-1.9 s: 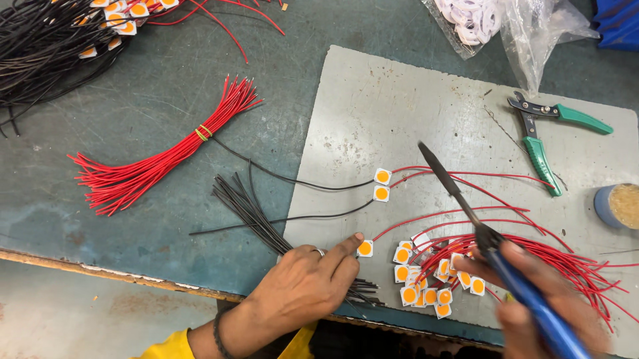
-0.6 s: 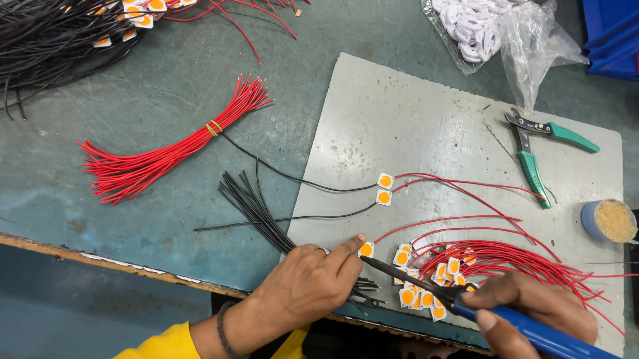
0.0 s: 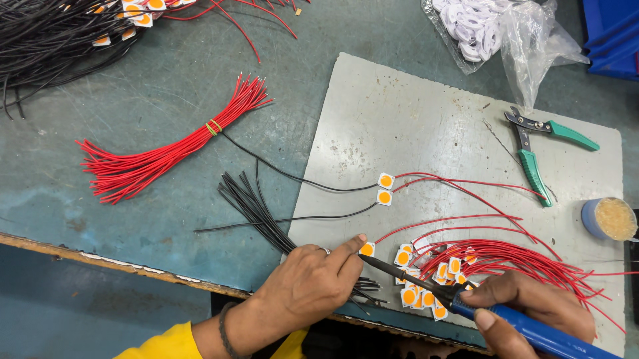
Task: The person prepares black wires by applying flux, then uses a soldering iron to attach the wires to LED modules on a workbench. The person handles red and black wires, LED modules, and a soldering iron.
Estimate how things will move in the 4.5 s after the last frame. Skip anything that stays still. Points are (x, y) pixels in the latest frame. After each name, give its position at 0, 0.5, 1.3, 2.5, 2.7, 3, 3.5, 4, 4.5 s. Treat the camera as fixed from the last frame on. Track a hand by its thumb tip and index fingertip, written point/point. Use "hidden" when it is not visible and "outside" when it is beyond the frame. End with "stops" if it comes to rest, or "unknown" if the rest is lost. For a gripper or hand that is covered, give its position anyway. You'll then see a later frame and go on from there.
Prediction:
blue soldering iron: (459, 302) (482, 300) (439, 248) (586, 302) (585, 304) (588, 311) (540, 321) (530, 347) (480, 321)
bunch of black wires: (281, 241) (281, 241) (274, 235) (290, 242) (291, 241) (293, 243) stops
LED module with red lead: (366, 250) (366, 250) (366, 216) (379, 215) stops
left hand: (343, 272)/(339, 269) (342, 270)/(341, 267) (335, 263)/(354, 241) (347, 289)/(369, 271) (345, 291)/(368, 270) (355, 294)/(359, 280) (350, 292)/(349, 284) (354, 282)/(352, 279) (352, 282)/(351, 281)
right hand: (484, 313)/(479, 300) (506, 309)/(504, 297) (418, 279)/(425, 264) (575, 331)/(550, 291) (586, 332)/(540, 295) (589, 342)/(538, 301) (572, 337)/(529, 347) (557, 342)/(542, 322) (503, 328)/(500, 317)

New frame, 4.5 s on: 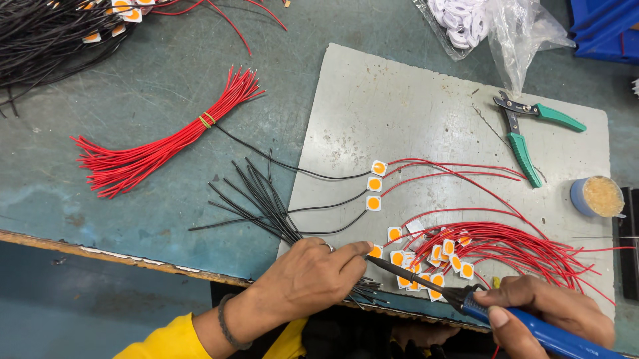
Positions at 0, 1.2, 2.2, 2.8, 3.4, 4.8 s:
blue soldering iron: (471, 302) (468, 299) (468, 301) (472, 298) (479, 297) (531, 271)
LED module with red lead: (374, 252) (373, 252) (373, 252) (373, 251) (374, 250) (374, 227)
left hand: (347, 270)/(345, 269) (347, 270)/(346, 266) (346, 268)/(349, 263) (347, 269)/(348, 265) (347, 268)/(347, 265) (357, 264)/(372, 244)
right hand: (494, 307)/(491, 297) (491, 300)/(488, 292) (493, 303)/(488, 294) (496, 298)/(493, 290) (503, 299)/(500, 290) (547, 304)/(547, 279)

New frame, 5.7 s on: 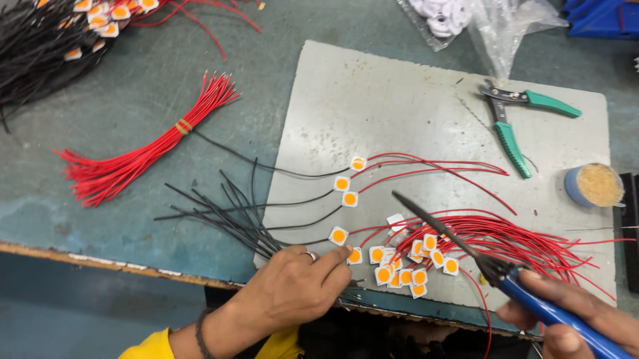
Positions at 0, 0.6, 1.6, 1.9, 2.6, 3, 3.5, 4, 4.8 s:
blue soldering iron: (506, 277) (464, 303) (446, 305) (438, 306) (444, 309) (460, 273) (373, 249) (482, 242) (498, 241)
bunch of black wires: (265, 245) (263, 255) (264, 253) (264, 255) (263, 255) (263, 250) (234, 245) (260, 256) (258, 268)
LED module with red lead: (338, 236) (338, 236) (338, 236) (338, 236) (338, 236) (338, 236) (330, 221) (335, 216) (335, 216)
LED module with red lead: (354, 256) (351, 254) (353, 255) (353, 256) (352, 258) (353, 256) (344, 227) (352, 227) (352, 227)
LED module with red lead: (376, 255) (376, 255) (376, 255) (376, 255) (376, 255) (376, 255) (356, 262) (358, 252) (358, 252)
left hand: (334, 280)/(332, 273) (331, 282)/(327, 277) (331, 283)/(334, 274) (332, 286)/(334, 277) (331, 292)/(336, 277) (332, 296)/(338, 276) (320, 247)/(321, 230) (336, 292)/(344, 274) (344, 293)/(335, 291)
right hand: (558, 316)/(540, 285) (499, 316)/(491, 301) (474, 318)/(467, 301) (466, 322)/(460, 305) (469, 328)/(466, 311) (488, 304)/(481, 277) (382, 285)/(377, 265) (427, 294)/(477, 262) (449, 302)/(505, 258)

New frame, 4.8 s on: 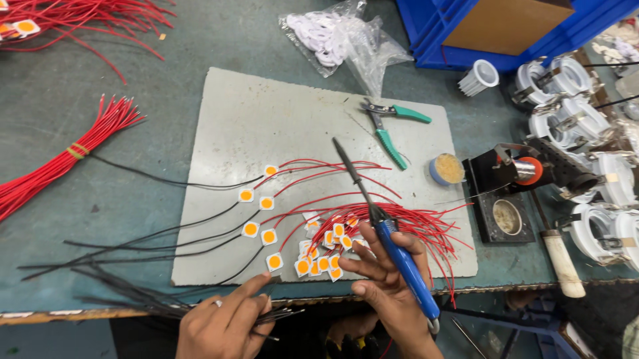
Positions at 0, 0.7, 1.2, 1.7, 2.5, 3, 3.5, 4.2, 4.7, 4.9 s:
blue soldering iron: (383, 226) (390, 248) (437, 252) (395, 279) (361, 272) (352, 277) (355, 275) (378, 279) (356, 278) (361, 276)
bunch of black wires: (165, 303) (156, 316) (152, 310) (159, 306) (159, 305) (158, 306) (159, 307) (160, 303) stops
left hand: (264, 307)/(254, 306) (261, 305)/(246, 309) (252, 296)/(246, 297) (251, 304)/(245, 304) (248, 304)/(242, 302) (248, 303)/(241, 305) (248, 304)/(244, 302) (255, 310)/(249, 297) (258, 317)/(251, 298) (259, 315)/(251, 298)
right hand: (355, 287)/(390, 239) (394, 284)/(402, 256) (458, 253)/(435, 271) (426, 280)/(418, 269) (388, 273)/(381, 265) (384, 278)/(375, 268) (384, 278)/(372, 267) (407, 280)/(398, 272) (381, 281)/(371, 269) (390, 279)/(381, 268)

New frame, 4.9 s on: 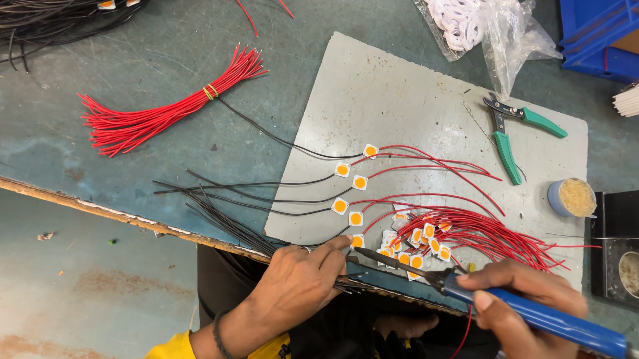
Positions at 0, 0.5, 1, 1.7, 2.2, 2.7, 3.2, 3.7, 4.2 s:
blue soldering iron: (449, 283) (601, 288) (623, 234) (619, 225) (606, 257) (429, 257) (398, 235) (399, 231) (402, 231)
bunch of black wires: (258, 241) (252, 241) (258, 238) (259, 228) (247, 179) (254, 200) (253, 211) (252, 212) (256, 216)
LED module with red lead: (356, 241) (350, 240) (346, 237) (338, 215) (330, 138) (344, 168) stops
LED module with red lead: (384, 256) (384, 256) (384, 256) (384, 256) (384, 256) (384, 256) (355, 247) stops
left hand: (335, 283)/(334, 266) (335, 275)/(332, 261) (337, 271)/(328, 261) (328, 238)/(322, 233) (332, 170)/(330, 146) (334, 215)/(337, 203) (325, 265)/(332, 249) (325, 273)/(334, 257) (319, 272)/(329, 257)
right hand: (486, 298)/(475, 282) outside/(637, 314) outside outside outside/(637, 280) (400, 280)/(419, 269) (363, 259)/(385, 247) (366, 258)/(387, 243) (370, 260)/(390, 242)

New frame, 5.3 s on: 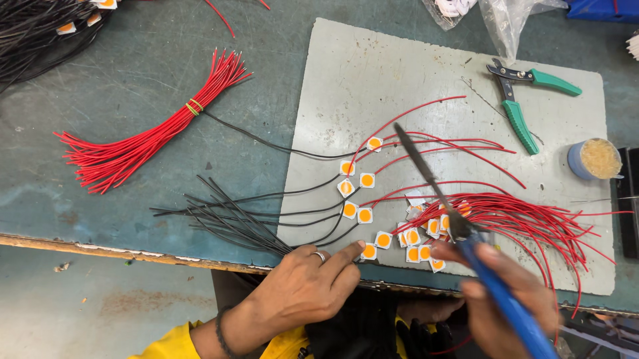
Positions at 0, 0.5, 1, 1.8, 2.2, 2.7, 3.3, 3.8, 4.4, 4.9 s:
blue soldering iron: (469, 242) (478, 298) (459, 294) (469, 293) (461, 293) (473, 291) (500, 247) (413, 236) (419, 242) (421, 242)
bunch of black wires: (268, 242) (269, 242) (269, 242) (269, 242) (268, 241) (268, 241) (257, 256) (242, 253) (266, 250) (270, 250)
LED module with red lead: (368, 251) (366, 251) (365, 251) (366, 251) (365, 250) (365, 251) (368, 240) (356, 237) (354, 218) (354, 218)
LED module with red lead: (383, 240) (383, 240) (383, 240) (383, 240) (383, 240) (383, 240) (383, 240) (379, 256) (383, 266) (381, 264)
left hand: (343, 282)/(338, 275) (342, 280)/(339, 271) (343, 280)/(338, 272) (344, 281)/(338, 273) (346, 281)/(341, 273) (347, 282)/(341, 273) (351, 271)/(349, 256) (332, 251)/(334, 236) (359, 295)/(365, 278) (359, 304)/(352, 287)
right hand: (469, 277)/(481, 254) (509, 305)/(510, 293) (484, 304)/(482, 292) (493, 302)/(490, 289) (486, 303)/(484, 290) (500, 300)/(497, 288) (536, 285)/(532, 258) (388, 264)/(402, 249) (392, 275)/(411, 259) (401, 274)/(418, 255)

